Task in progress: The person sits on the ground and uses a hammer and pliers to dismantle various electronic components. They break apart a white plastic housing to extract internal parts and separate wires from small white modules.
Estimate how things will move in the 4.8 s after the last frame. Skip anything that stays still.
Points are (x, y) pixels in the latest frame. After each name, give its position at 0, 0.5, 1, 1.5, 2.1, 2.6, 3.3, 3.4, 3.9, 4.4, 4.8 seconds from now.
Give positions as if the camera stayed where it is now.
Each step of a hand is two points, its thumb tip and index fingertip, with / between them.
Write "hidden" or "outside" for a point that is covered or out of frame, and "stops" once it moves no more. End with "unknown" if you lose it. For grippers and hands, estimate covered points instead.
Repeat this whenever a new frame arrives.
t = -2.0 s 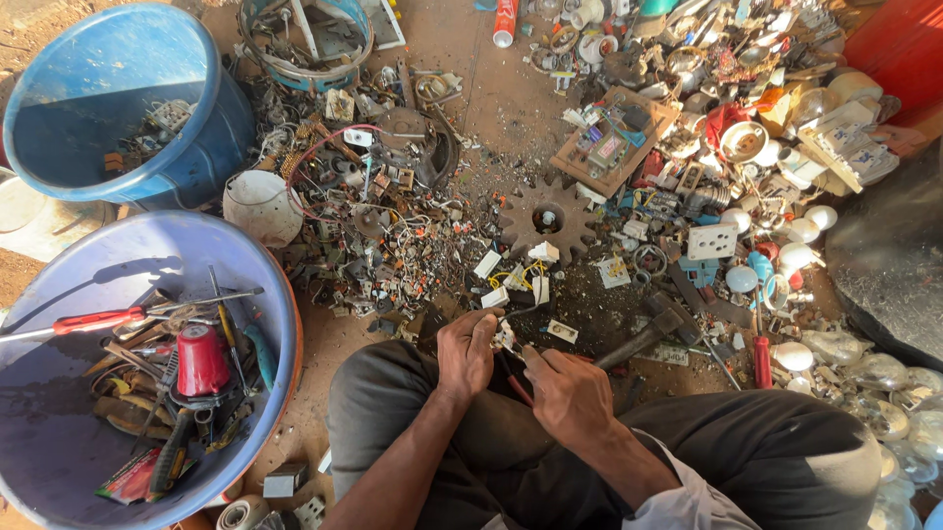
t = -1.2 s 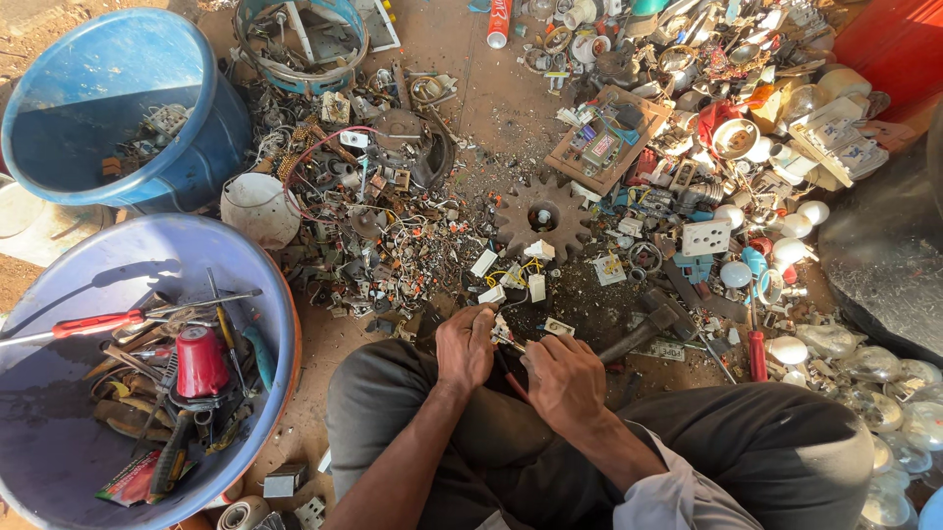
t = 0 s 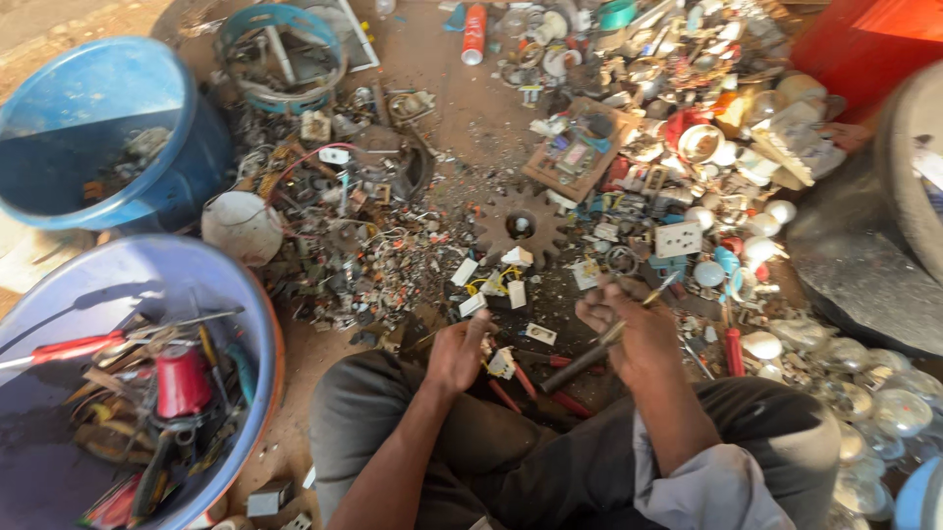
screwdriver with olive-brown handle: (625, 319) (586, 342) (547, 365) (510, 387) (505, 386) (513, 397) (496, 373) (493, 370) (499, 369) (501, 357) (521, 364)
white plastic socket housing: (501, 362) (496, 348) (495, 350) (461, 332) (469, 337) (480, 331) (489, 332) (485, 338) (484, 343) (474, 346) (492, 362)
left hand: (482, 310)/(489, 334) (477, 307)/(488, 323) (470, 314)/(487, 320) (452, 306)/(477, 309) (460, 312)/(482, 315) (472, 325)/(489, 324) (470, 325)/(482, 319) (470, 324)/(480, 318) (468, 325)/(478, 319) (470, 326)/(490, 327) (494, 339)/(511, 352)
right hand: (610, 287)/(604, 283) (673, 258)/(669, 246) (713, 220)/(701, 205) (506, 385)/(494, 377) (501, 381)/(487, 380) (510, 372)/(488, 387) (496, 385)/(501, 360) (497, 385)/(501, 359) (505, 380)/(513, 380) (493, 366)/(495, 357) (512, 363)/(519, 363)

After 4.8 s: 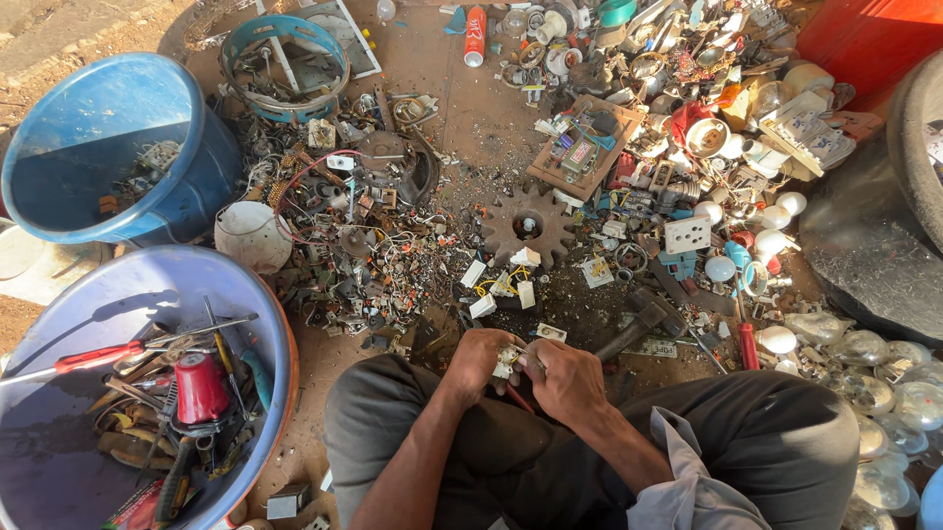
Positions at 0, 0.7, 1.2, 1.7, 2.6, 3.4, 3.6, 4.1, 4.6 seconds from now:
screwdriver with olive-brown handle: (535, 364) (576, 307) (523, 382) (519, 376) (551, 303) (557, 290) (558, 287) (562, 278) (522, 371)
white plastic socket housing: (505, 362) (485, 345) (480, 339) (483, 337) (456, 328) (468, 323) stops
left hand: (508, 339)/(525, 352) (475, 310)/(509, 321) (469, 314)/(499, 316) (473, 320)/(499, 314) (445, 310)/(465, 301) (453, 308)/(476, 301) (455, 307)/(476, 300) (459, 306)/(482, 300) (461, 303)/(484, 301)
right hand: (526, 363)/(533, 363) (569, 309)/(574, 306) (524, 384)/(510, 378) (517, 376)/(506, 366) (583, 283)/(586, 269) (551, 330)/(553, 321) (551, 330)/(553, 324) (559, 292)/(570, 268) (533, 370)/(516, 361)

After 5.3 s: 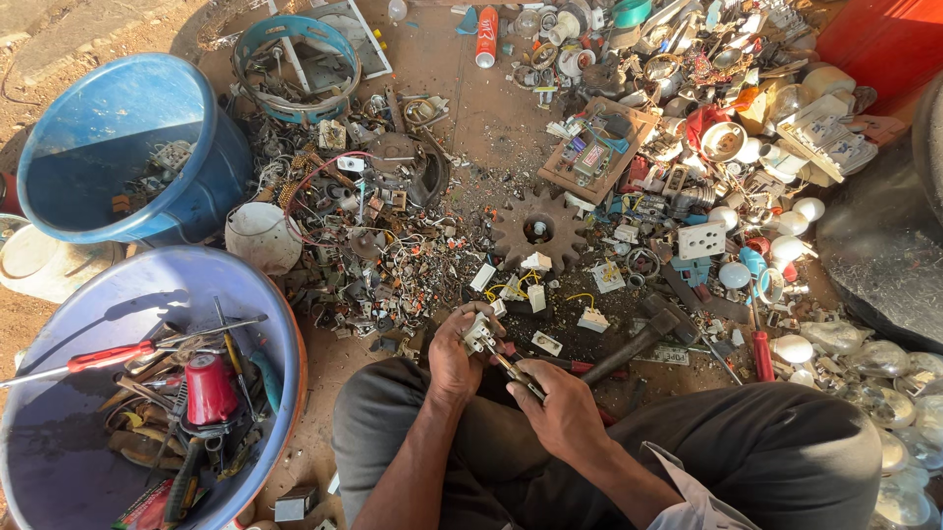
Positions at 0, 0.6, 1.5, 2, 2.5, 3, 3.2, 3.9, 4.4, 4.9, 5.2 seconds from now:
screwdriver with olive-brown handle: (520, 377) (518, 379) (520, 384) (530, 391) (508, 364) (519, 371) (511, 358) (518, 366) (520, 364) (517, 358) (513, 359)
white plastic socket housing: (479, 333) (479, 336) (494, 350) (504, 350) (499, 346) hidden hidden hidden hidden hidden (489, 323)
left hand: (466, 314)/(487, 312) (468, 318)/(489, 312) (486, 336)/(505, 325) (494, 336)/(508, 325) (493, 335)/(505, 326) (491, 330)/(500, 320) (490, 330)/(498, 320) (486, 325)/(494, 315) stops
right hand: (512, 388)/(521, 365) (512, 393)/(521, 366) (508, 382)/(505, 375) (519, 380)/(511, 378) (512, 387)/(514, 359) (520, 371)/(519, 370) (523, 375)/(524, 366) (518, 369)/(529, 362) stops

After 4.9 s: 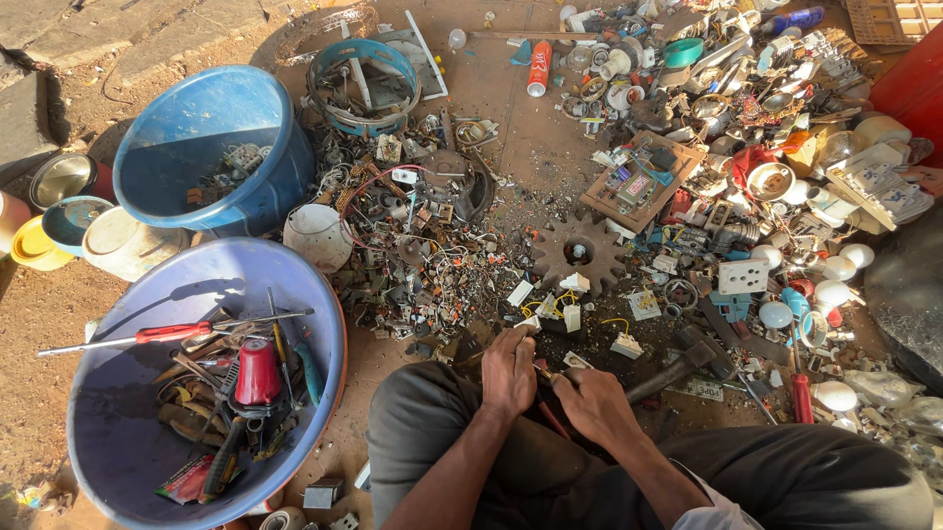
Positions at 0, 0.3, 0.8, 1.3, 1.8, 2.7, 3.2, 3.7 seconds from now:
screwdriver with olive-brown handle: (551, 375) (549, 375) (553, 374) (557, 375) (543, 383) (570, 367) (587, 353) (596, 348)
white plastic socket housing: hidden (527, 338) (525, 352) (526, 356) (532, 372) stops
left hand: (525, 336)/(529, 327) (522, 336)/(527, 327) (507, 328)/(534, 330) (516, 333)/(537, 333) (529, 339)/(551, 349) stops
right hand: (552, 382)/(561, 382) (553, 385)/(563, 374) (554, 383)/(568, 372) (556, 386)/(569, 373) (536, 389)/(540, 354) (550, 371)/(551, 363) (566, 361)/(557, 352) (581, 362)/(571, 355)

